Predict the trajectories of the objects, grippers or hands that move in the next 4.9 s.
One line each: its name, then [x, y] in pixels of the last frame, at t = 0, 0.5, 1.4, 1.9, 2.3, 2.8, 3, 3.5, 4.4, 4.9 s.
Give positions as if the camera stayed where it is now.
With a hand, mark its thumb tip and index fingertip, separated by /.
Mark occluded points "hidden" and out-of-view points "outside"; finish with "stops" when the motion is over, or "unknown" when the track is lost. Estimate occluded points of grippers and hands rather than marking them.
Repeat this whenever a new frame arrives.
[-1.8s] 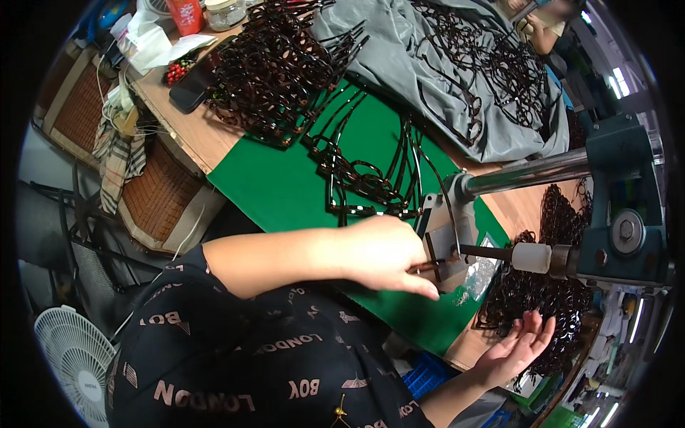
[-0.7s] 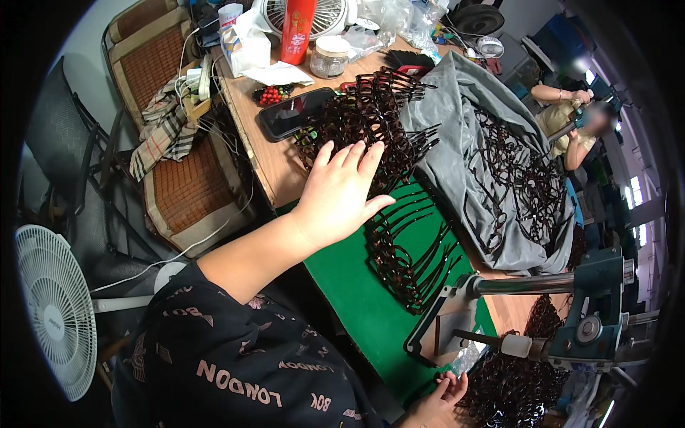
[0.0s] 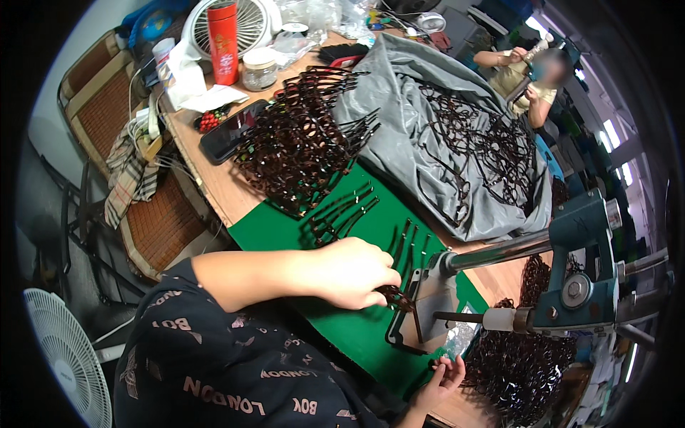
bunch of tortoiseshell eyeglass frames: [359, 241] [334, 115] hidden hidden hidden hidden hidden hidden hidden hidden
tortoiseshell eyeglass frame: hidden hidden [443, 210] [421, 235] [417, 225] [436, 259] [445, 304] [457, 313] [466, 306] [510, 275]
left hand: [382, 303]/[387, 285] [324, 119]/[335, 117] [419, 230]/[450, 210] [392, 283]/[412, 246] [395, 281]/[407, 219] [424, 325]/[422, 232] [411, 362]/[447, 295] [408, 362]/[457, 318] [426, 367]/[467, 306] [493, 343]/[513, 273]
right hand: [443, 366]/[458, 356] [438, 364]/[454, 357] [416, 385]/[425, 371] [430, 374]/[434, 372] [427, 376]/[432, 375] [426, 374]/[430, 374] [426, 375]/[429, 373] [423, 363]/[428, 363] [439, 362]/[446, 354] unknown

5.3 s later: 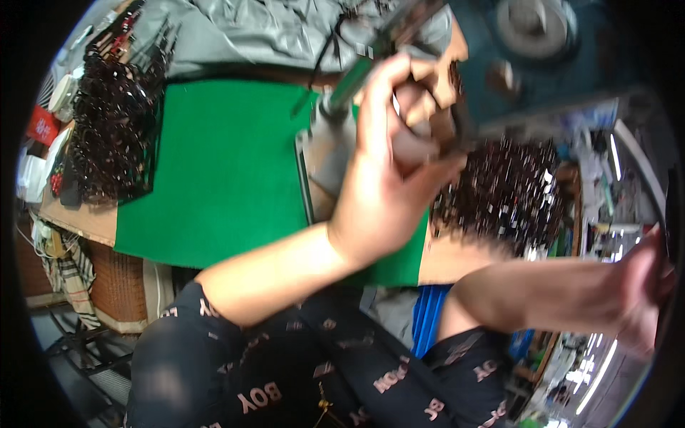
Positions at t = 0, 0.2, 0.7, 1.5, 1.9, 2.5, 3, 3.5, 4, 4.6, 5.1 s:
tortoiseshell eyeglass frame: [391, 66] [343, 128] [260, 197] [313, 286] [316, 289] [322, 299] [322, 297] [325, 299] [322, 306] [322, 305] [341, 286]
left hand: [445, 166]/[403, 61] [393, 197]/[340, 43] [308, 308]/[310, 252] [348, 307]/[354, 292] [351, 312]/[355, 297] [361, 322]/[362, 316] [362, 316]/[358, 313] [365, 319]/[359, 319] [361, 326]/[359, 326] [366, 325]/[363, 324] [401, 296]/[397, 304]

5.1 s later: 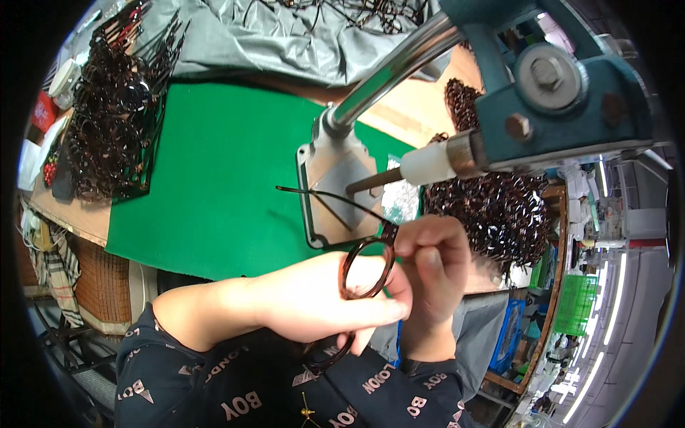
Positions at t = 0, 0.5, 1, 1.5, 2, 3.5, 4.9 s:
tortoiseshell eyeglass frame: [359, 297] [432, 215] [445, 229] [351, 220] [233, 170] stops
tortoiseshell eyeglass frame: hidden hidden hidden hidden hidden [330, 13] [284, 198]
metal press lever: hidden [663, 172] [627, 226] hidden hidden hidden hidden
left hand: [406, 308]/[400, 316] [474, 202]/[459, 250] [487, 207]/[482, 254] [402, 228]/[392, 262] [282, 1]/outside outside [302, 271]/[275, 183]
right hand: [424, 255]/[422, 242] [575, 276]/[573, 260] unknown

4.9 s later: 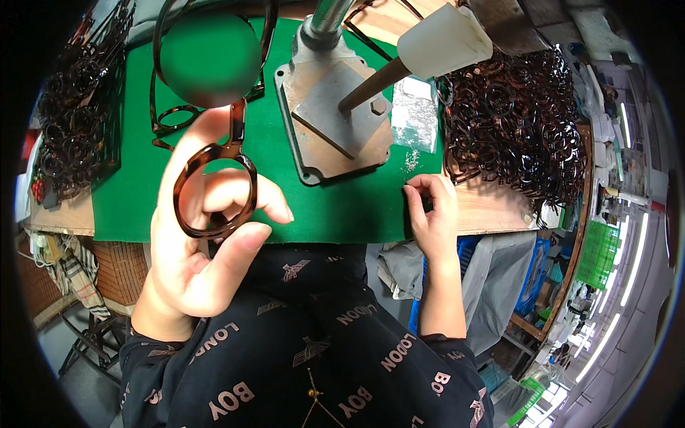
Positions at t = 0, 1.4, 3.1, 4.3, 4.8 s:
tortoiseshell eyeglass frame: [230, 128] [335, 91] outside [345, 289] [280, 266]
left hand: [260, 228]/[225, 113] [324, 230]/[338, 94] [479, 104]/outside [399, 313]/[394, 286] [346, 275]/[343, 261]
right hand: [409, 189]/[414, 187] [347, 226]/[360, 221] unknown

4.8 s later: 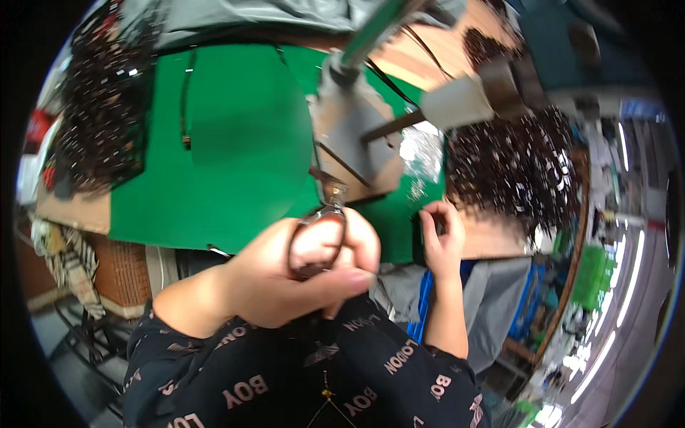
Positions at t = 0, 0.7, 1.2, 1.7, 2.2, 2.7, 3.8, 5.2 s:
tortoiseshell eyeglass frame: [312, 273] [328, 268] [331, 280] [336, 292] [337, 290] [430, 211] [443, 183] [225, 144]
left hand: [367, 282]/[365, 271] [367, 285]/[364, 273] [378, 294]/[382, 286] [391, 303]/[387, 306] [391, 297]/[387, 301] [478, 205]/[459, 243] [500, 171]/[465, 228] unknown
right hand: [420, 214]/[424, 212] [412, 214]/[418, 212] [412, 213]/[415, 210] [381, 233]/[393, 226] [381, 233]/[394, 218] [504, 206]/[516, 202] unknown

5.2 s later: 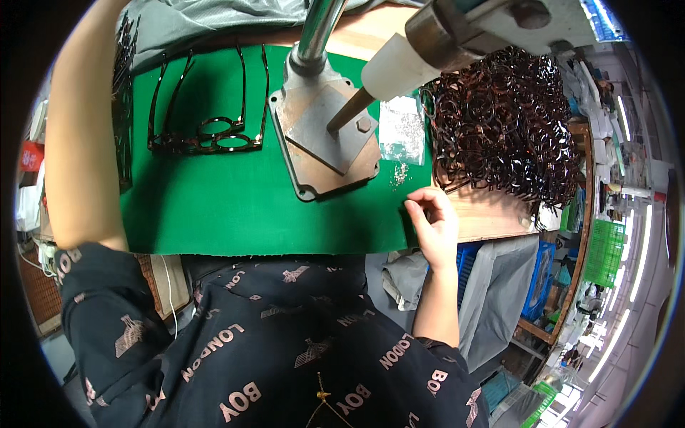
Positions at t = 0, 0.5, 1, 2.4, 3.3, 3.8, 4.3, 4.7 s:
tortoiseshell eyeglass frame: hidden [102, 83] [214, 72] [345, 127] [335, 109] [377, 5] outside [241, 89]
right hand: [407, 205]/[413, 199] [400, 199]/[403, 195] [399, 199]/[404, 196] [352, 232]/[359, 222] [362, 223]/[358, 216] unknown

